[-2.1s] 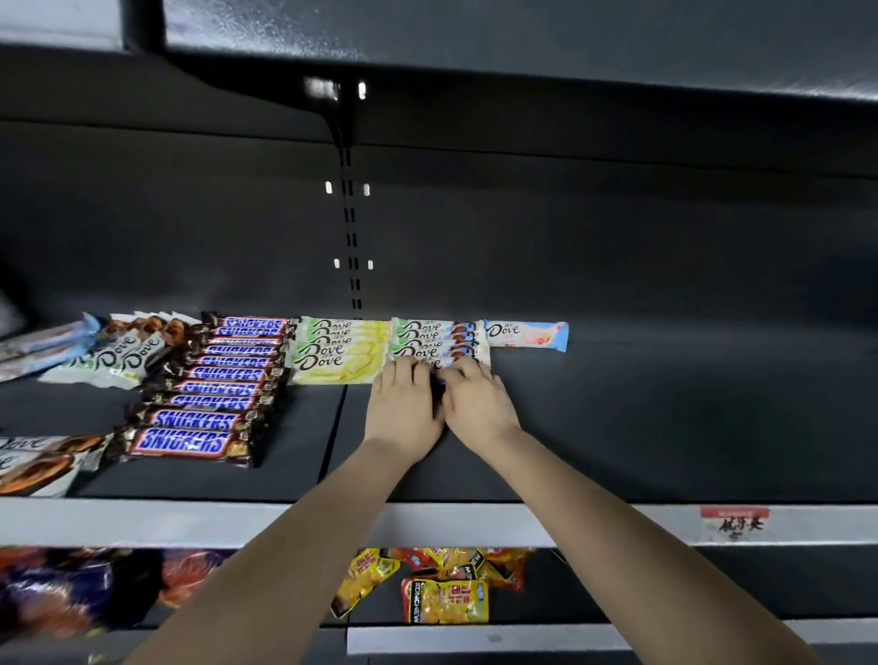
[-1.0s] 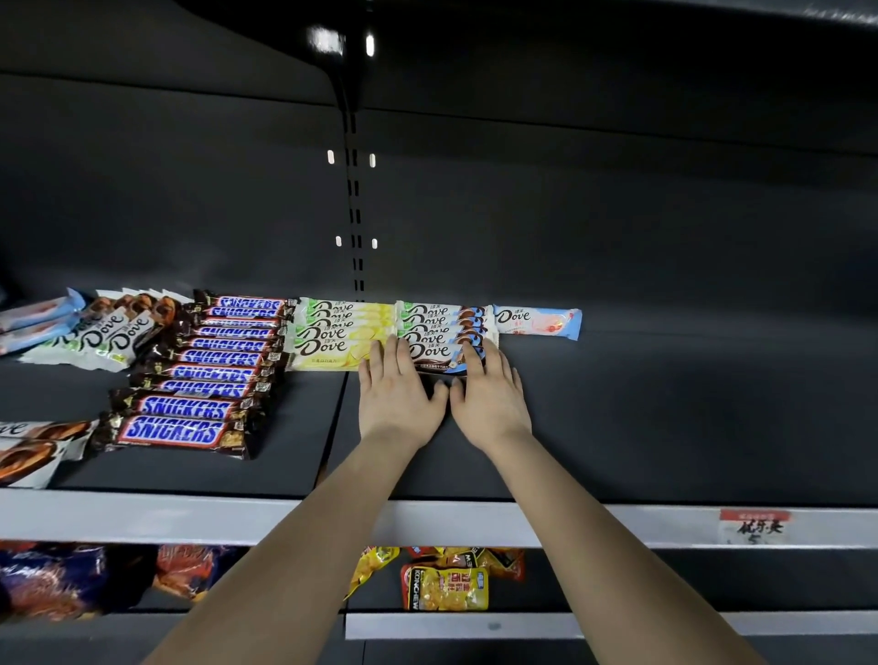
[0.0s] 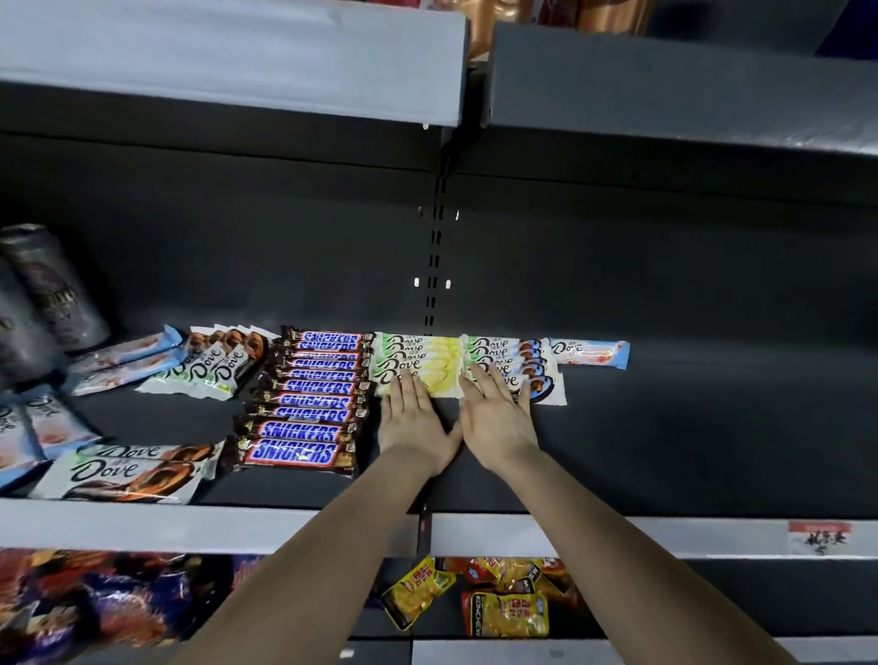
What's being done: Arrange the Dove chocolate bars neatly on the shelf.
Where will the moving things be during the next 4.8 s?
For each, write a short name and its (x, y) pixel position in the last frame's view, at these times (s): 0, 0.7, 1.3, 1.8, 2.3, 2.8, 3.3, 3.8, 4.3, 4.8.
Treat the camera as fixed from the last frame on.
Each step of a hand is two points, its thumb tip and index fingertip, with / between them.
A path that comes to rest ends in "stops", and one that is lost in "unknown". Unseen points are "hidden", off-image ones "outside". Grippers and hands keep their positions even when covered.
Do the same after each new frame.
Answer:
pink and blue Dove bar: (130, 372) (130, 372) (130, 372) (126, 366) (202, 328) (414, 333) (579, 394) (602, 401) (584, 370) (573, 363)
left hand: (461, 410)/(413, 371) (279, 355)/(233, 314) (102, 382)/(80, 349) (106, 374)/(96, 356) (174, 342)/(170, 304) (384, 344)/(390, 308) (557, 405)/(559, 371) (584, 404)/(587, 378) (576, 386)/(544, 343) (575, 384)/(542, 342)
right hand: (465, 396)/(463, 369) (289, 348)/(292, 319) (125, 361)/(131, 325) (129, 368)/(142, 333) (223, 341)/(220, 299) (448, 372)/(443, 325) (626, 432)/(609, 371) (647, 416)/(635, 380) (629, 386)/(613, 358) (614, 376)/(602, 349)

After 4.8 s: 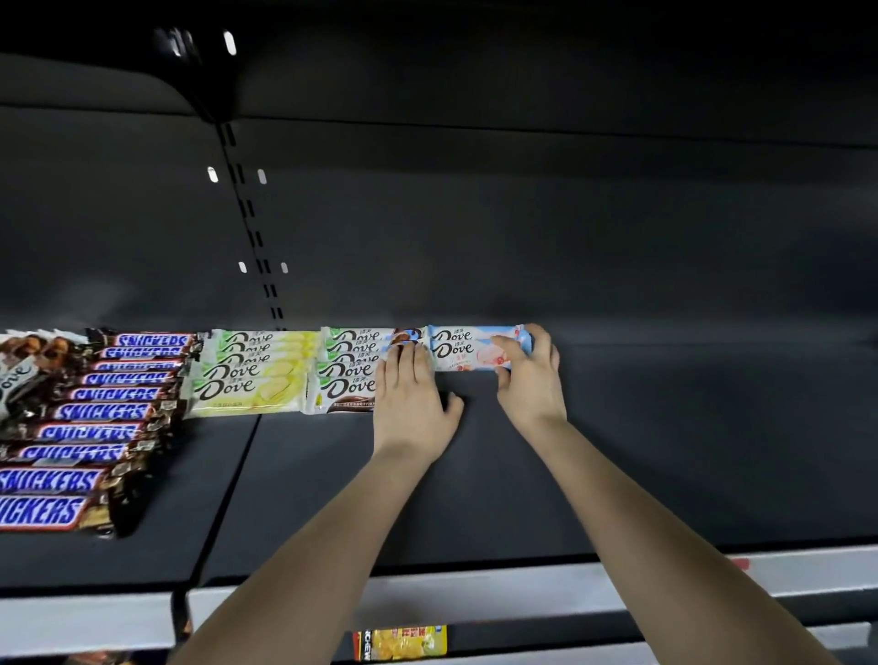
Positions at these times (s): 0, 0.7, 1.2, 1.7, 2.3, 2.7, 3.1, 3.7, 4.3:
left hand: (451, 384)/(414, 333) (449, 383)/(415, 334) (450, 384)/(414, 333) (402, 377)/(377, 326) (89, 389)/(77, 340) outside outside outside outside
right hand: (508, 369)/(496, 336) (503, 367)/(499, 337) (486, 370)/(497, 339) (416, 364)/(423, 330) (104, 358)/(122, 320) outside outside outside outside

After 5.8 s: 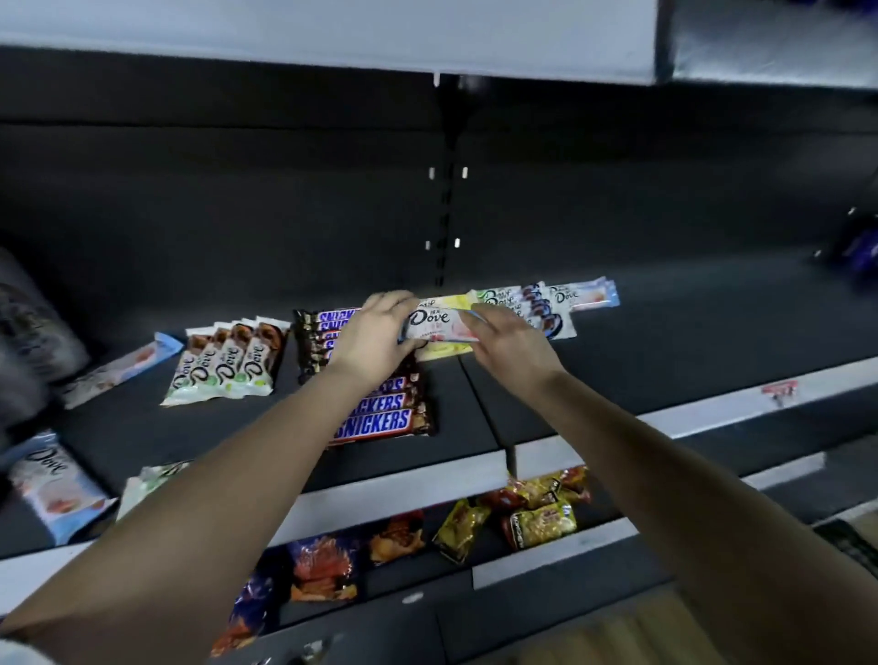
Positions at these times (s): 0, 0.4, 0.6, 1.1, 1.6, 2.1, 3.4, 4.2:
pink and blue Dove bar: (439, 324) (525, 317) (569, 315) (622, 328) (602, 307) (591, 302) (598, 302) (598, 302)
left hand: (416, 334)/(416, 292) (496, 336)/(501, 301) (545, 332)/(543, 299) (594, 344)/(599, 321) (586, 342)/(589, 344) (572, 334)/(573, 328) (437, 316)/(419, 289) (110, 434)/(105, 391)
right hand: (487, 361)/(472, 325) (561, 343)/(546, 317) (602, 342)/(586, 319) (645, 336)/(625, 319) (623, 321)/(604, 309) (606, 320)/(593, 311) (460, 323)/(446, 311) (166, 401)/(143, 388)

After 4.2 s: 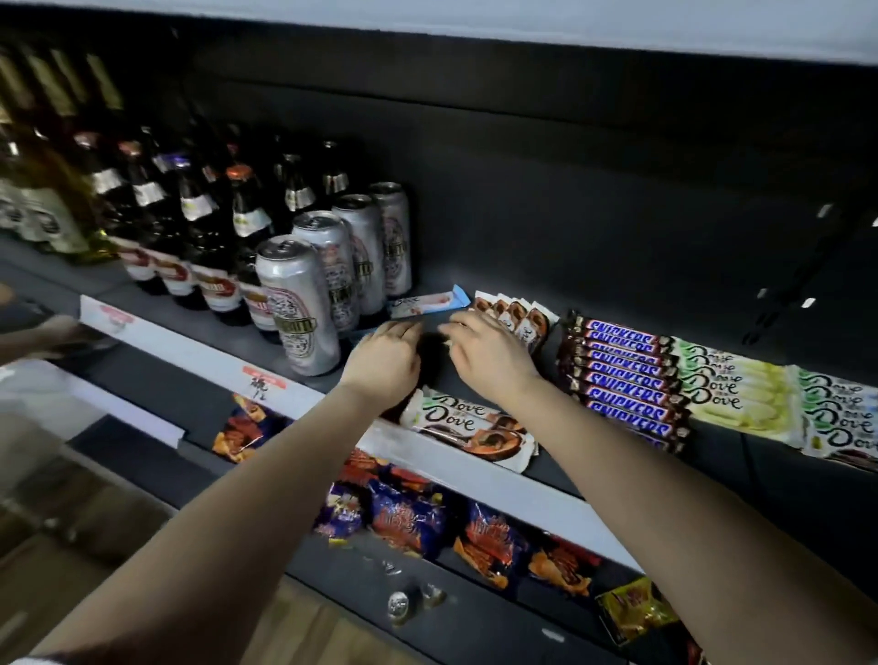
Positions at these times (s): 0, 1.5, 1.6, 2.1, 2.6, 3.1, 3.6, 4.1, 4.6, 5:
pink and blue Dove bar: (359, 337) (396, 331) (411, 322) (605, 335) outside outside outside outside outside outside
left hand: (412, 350)/(419, 317) (373, 351)/(374, 309) (384, 342)/(385, 299) (587, 347)/(591, 309) outside outside outside outside stops
right hand: (456, 344)/(443, 326) (420, 346)/(403, 323) (438, 343)/(419, 321) (641, 381)/(637, 346) outside outside outside outside outside outside

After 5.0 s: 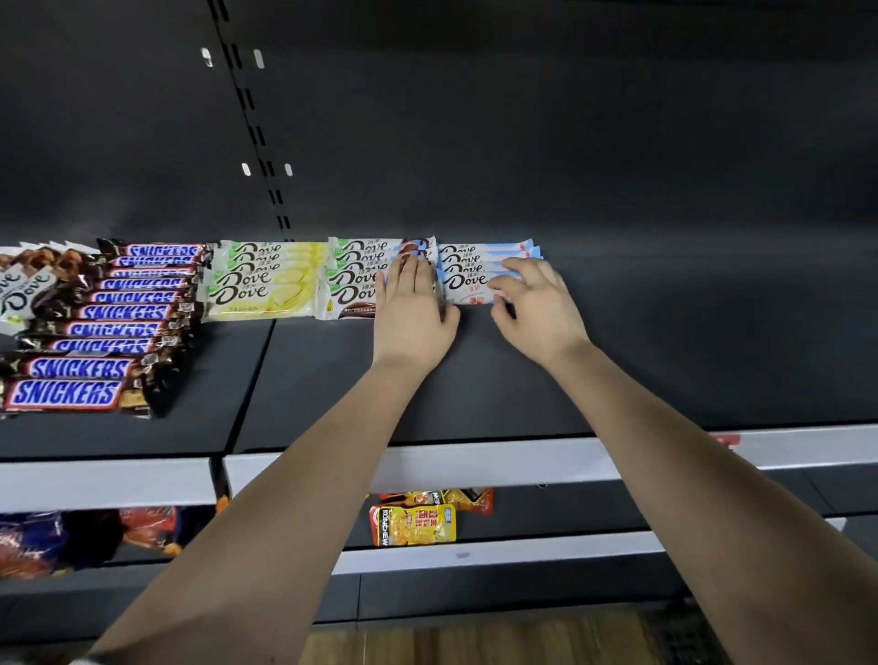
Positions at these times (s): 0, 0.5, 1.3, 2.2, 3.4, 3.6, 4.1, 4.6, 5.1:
pink and blue Dove bar: outside outside outside outside (46, 238) (113, 235) (317, 237) (472, 290) (490, 307)
left hand: (446, 296)/(416, 251) (374, 282)/(356, 228) outside outside outside (65, 252)/(62, 204) (275, 251)/(274, 203) (436, 307)/(444, 260) (452, 313)/(467, 282)
right hand: (502, 299)/(498, 292) (431, 256)/(434, 243) outside outside (24, 250)/(25, 205) (89, 249)/(86, 200) (331, 271)/(324, 224) (525, 349)/(490, 292) (533, 348)/(502, 311)

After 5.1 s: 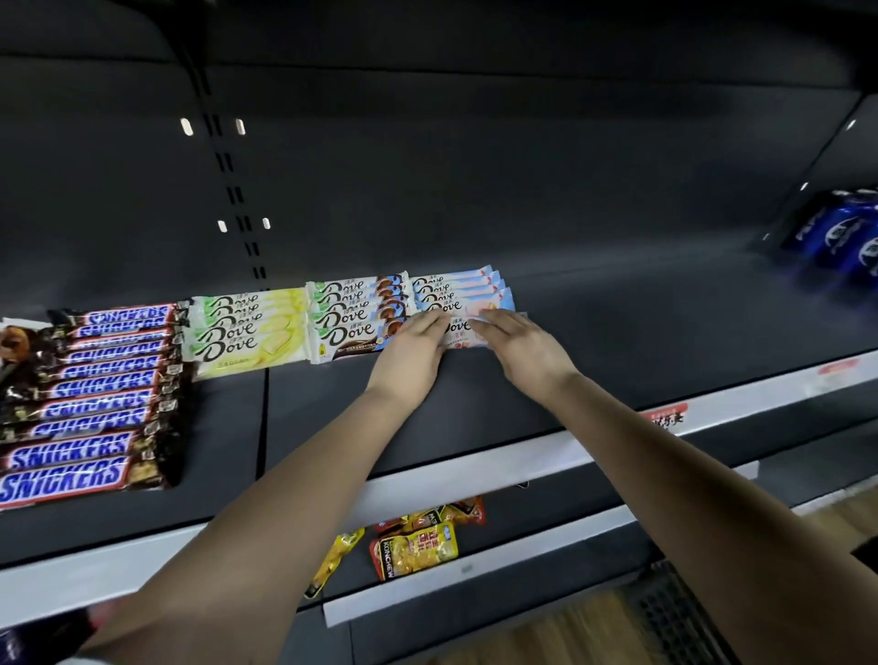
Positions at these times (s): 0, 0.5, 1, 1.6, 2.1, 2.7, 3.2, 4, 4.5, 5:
pink and blue Dove bar: (464, 329) (457, 320) (458, 320) (476, 316) (476, 316) (476, 316) (476, 316) hidden hidden hidden
left hand: (439, 339)/(447, 309) (425, 333)/(431, 322) (427, 337)/(430, 320) (421, 340)/(416, 317) (213, 336)/(208, 304) outside outside outside outside outside
right hand: (510, 360)/(479, 331) (504, 331)/(469, 297) (494, 334)/(472, 313) (443, 355)/(436, 339) (250, 331)/(237, 310) outside outside outside outside outside

